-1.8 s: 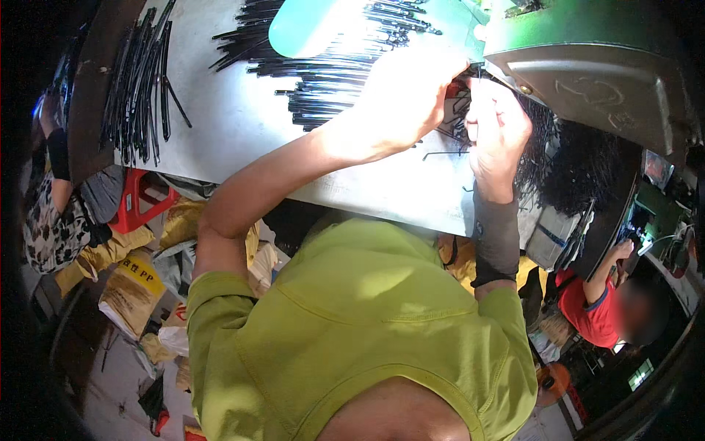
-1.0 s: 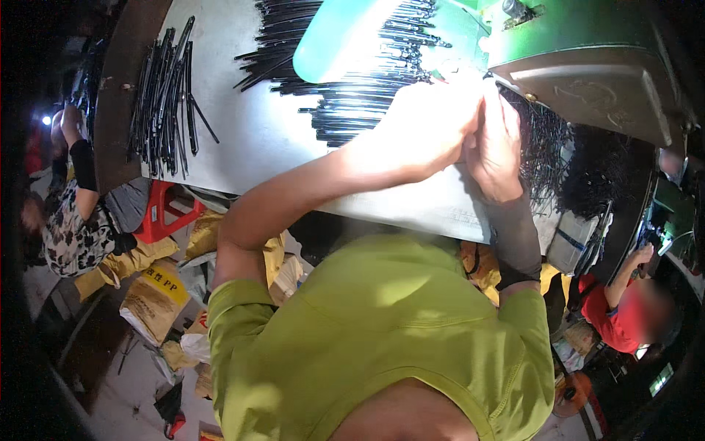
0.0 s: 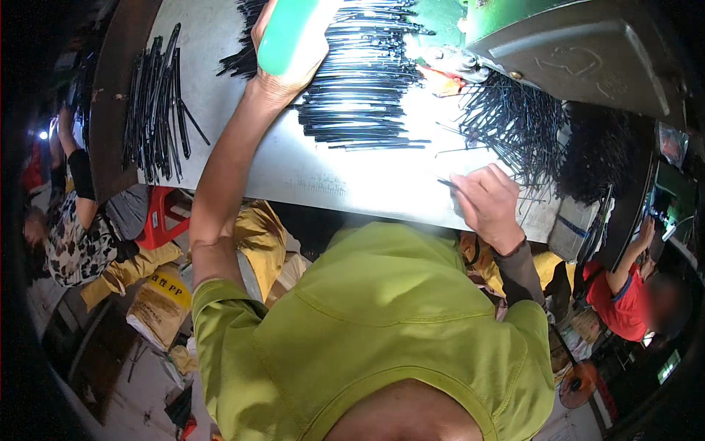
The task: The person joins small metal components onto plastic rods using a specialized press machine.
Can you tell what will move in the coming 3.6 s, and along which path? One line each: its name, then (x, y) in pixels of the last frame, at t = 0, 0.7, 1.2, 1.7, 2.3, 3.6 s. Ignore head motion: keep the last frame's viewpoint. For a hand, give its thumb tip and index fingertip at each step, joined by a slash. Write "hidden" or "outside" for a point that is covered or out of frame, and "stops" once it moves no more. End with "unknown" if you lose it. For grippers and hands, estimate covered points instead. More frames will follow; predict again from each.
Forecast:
folded black rod assembly: hidden (359, 92) (363, 86) (367, 79) (395, 92) (446, 55)
short black rod: (452, 185) (471, 114) (470, 116) (482, 110) (448, 102) hidden
small hooked metal wire: hidden (455, 96) (459, 86) (473, 84) hidden hidden
left hand: (319, 23)/(336, 2) (405, 88)/(428, 53) (413, 83)/(442, 50) (431, 84)/(452, 55) (396, 103)/(402, 114) (413, 65)/(421, 50)
right hand: (463, 188)/(460, 177) (452, 109)/(453, 100) (457, 105)/(454, 96) (467, 101)/(463, 94) (463, 90)/(439, 85) (529, 87)/(509, 84)

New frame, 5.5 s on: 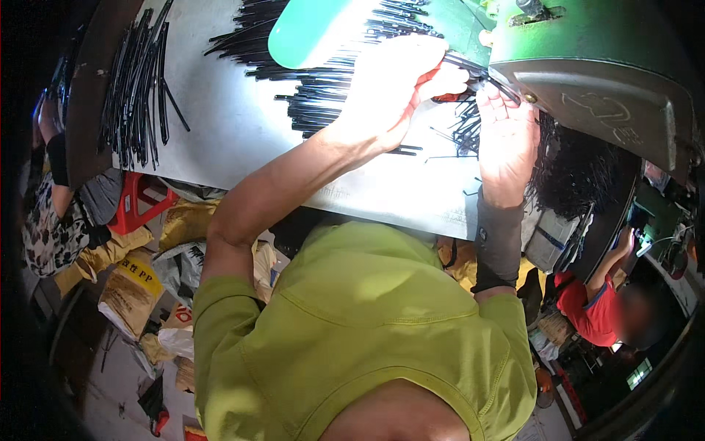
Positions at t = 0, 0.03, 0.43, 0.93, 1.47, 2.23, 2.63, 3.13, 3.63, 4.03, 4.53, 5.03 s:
folded black rod assembly: (460, 62) (460, 62) (462, 59) (481, 65) (468, 140) (410, 140) (411, 137) (414, 138) (412, 134) (419, 139) (430, 134) (426, 136)
long thin black rod: hidden hidden hidden hidden hidden (479, 163) (477, 172) (478, 169) (489, 165) (419, 191) (436, 187) (439, 185)
left hand: (428, 56)/(438, 46) (429, 57)/(438, 46) (436, 53)/(442, 45) (438, 58)/(448, 53) (457, 104)/(462, 102) (458, 89)/(459, 95) (461, 87)/(462, 82) (468, 92)/(472, 73) (466, 90)/(471, 78) (468, 96)/(468, 75) (483, 82)/(474, 71) (479, 82)/(475, 77)
right hand: (534, 108)/(514, 91) (534, 108)/(515, 90) (537, 104)/(517, 83) (533, 111)/(515, 95) (587, 163)/(593, 158) (476, 95)/(466, 91) (483, 89)/(474, 86) (485, 90)/(472, 85) (490, 88)/(472, 109) (439, 132)/(416, 159) (456, 121)/(436, 146) (463, 116)/(435, 141)

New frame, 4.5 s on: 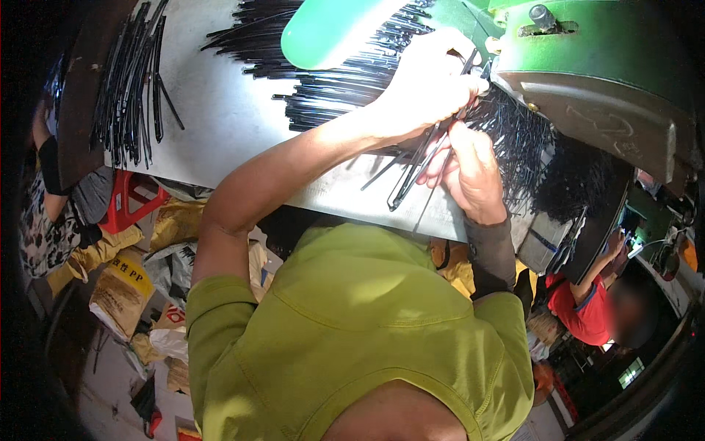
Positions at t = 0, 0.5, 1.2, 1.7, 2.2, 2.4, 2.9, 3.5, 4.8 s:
folded black rod assembly: (430, 138) (426, 139) (158, 78) stops
small hooked metal wire: hidden hidden (432, 167) (444, 152) (447, 154) (446, 154) (422, 158) (432, 133) (458, 100)
short black rod: hidden hidden hidden (386, 148) (386, 148) (386, 146) (404, 120) (425, 112) (451, 88)
left hand: (483, 87)/(474, 76) (479, 86)/(475, 81) (226, 77)/(217, 51) (367, 173)/(369, 165) (368, 174)/(372, 164) (364, 174)/(372, 166) (393, 130)/(413, 113) (420, 125)/(428, 118) (426, 106)/(444, 82)
right hand: (455, 124)/(434, 149) (462, 120)/(433, 145) (454, 180)/(454, 168) (456, 172)/(460, 167) (468, 171)/(475, 169) (466, 173)/(470, 161) (450, 175)/(444, 162) (423, 155)/(422, 147) (449, 115)/(447, 107)

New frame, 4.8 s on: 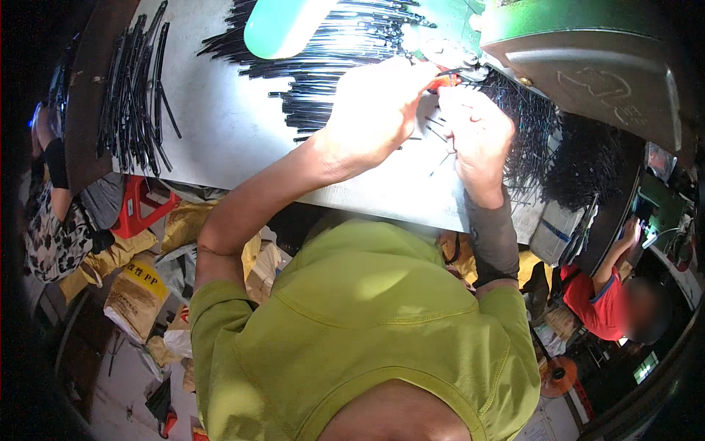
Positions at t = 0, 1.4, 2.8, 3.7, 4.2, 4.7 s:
small hooked metal wire: (454, 86) (464, 71) hidden hidden (412, 148) (413, 138)
short black rod: (443, 73) (462, 61) (398, 173) (407, 163) (440, 161) (462, 129)
left hand: (418, 93)/(436, 68) (442, 76)/(454, 58) outside/(527, 409) (306, 16)/(306, 1) (340, 16)/(358, 0) (361, 58)/(375, 29)
right hand: (446, 102)/(443, 94) (461, 82)/(456, 76) (410, 141)/(395, 150) (414, 147)/(402, 152) (438, 162)/(440, 157) (439, 141)/(443, 136)

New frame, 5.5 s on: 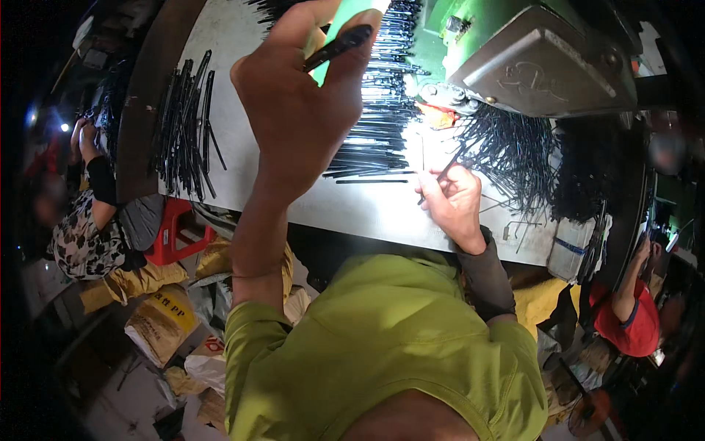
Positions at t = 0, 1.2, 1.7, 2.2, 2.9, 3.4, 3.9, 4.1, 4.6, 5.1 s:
green LED lamp head: (352, 22) (342, 71) stops
small hooked metal wire: (423, 154) (456, 115) (458, 114) (459, 113) (466, 115) hidden hidden hidden hidden hidden
short black rod: (443, 174) (471, 139) (470, 139) (475, 137) (475, 136) (433, 124) hidden hidden hidden hidden
folded black rod assembly: (336, 47) (371, 116) (369, 116) (372, 114) (376, 127) (411, 122) (448, 89) (446, 86) (450, 85) (461, 118)
left hand: (375, 22)/(346, 16) (413, 105)/(429, 88) (415, 110)/(436, 90) (426, 107)/(443, 89) (435, 132)/(449, 98) (415, 134)/(407, 150) (412, 95)/(423, 88) (415, 80)/(425, 80) (420, 85)/(428, 79) (413, 87)/(425, 93)
right hand: (422, 177)/(421, 172) (452, 137)/(449, 125) (452, 135)/(449, 126) (456, 132)/(452, 124) (459, 132)/(453, 127) (448, 120)/(435, 108) (521, 116)/(502, 103) (516, 113)/(500, 97) (515, 116)/(499, 103) (576, 163)/(577, 156)

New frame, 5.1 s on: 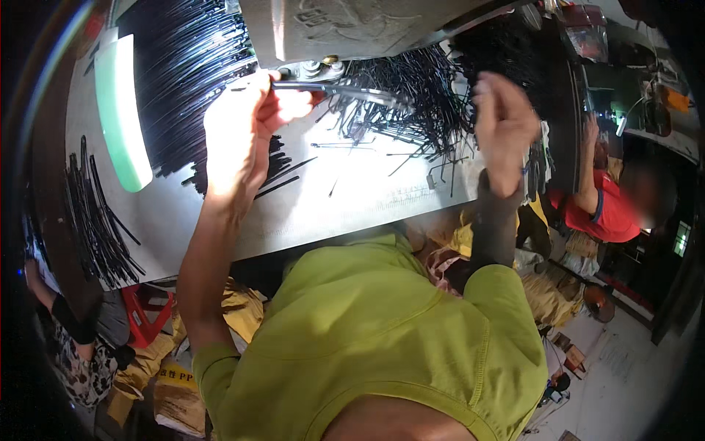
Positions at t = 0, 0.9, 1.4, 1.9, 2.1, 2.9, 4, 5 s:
folded black rod assembly: (325, 89) (288, 160) (299, 157) (298, 155) (298, 153) (310, 157) (310, 151) hidden
long thin black rod: hidden (343, 160) (360, 159) (364, 152) (361, 151) (336, 184) (341, 182) hidden
left hand: (257, 82)/(275, 81) (295, 102)/(303, 98) (316, 95)/(311, 76) (313, 92)/(315, 68) (315, 91)/(316, 68) (317, 87)/(314, 66) (310, 61)/(313, 60) (142, 189)/(137, 177)
right hand: (484, 84)/(483, 77) (329, 104)/(319, 95) (330, 84)/(320, 86) (338, 74)/(324, 82) (337, 73)/(325, 81) (324, 113)/(316, 149) (332, 93)/(316, 127) (431, 257)/(422, 263)

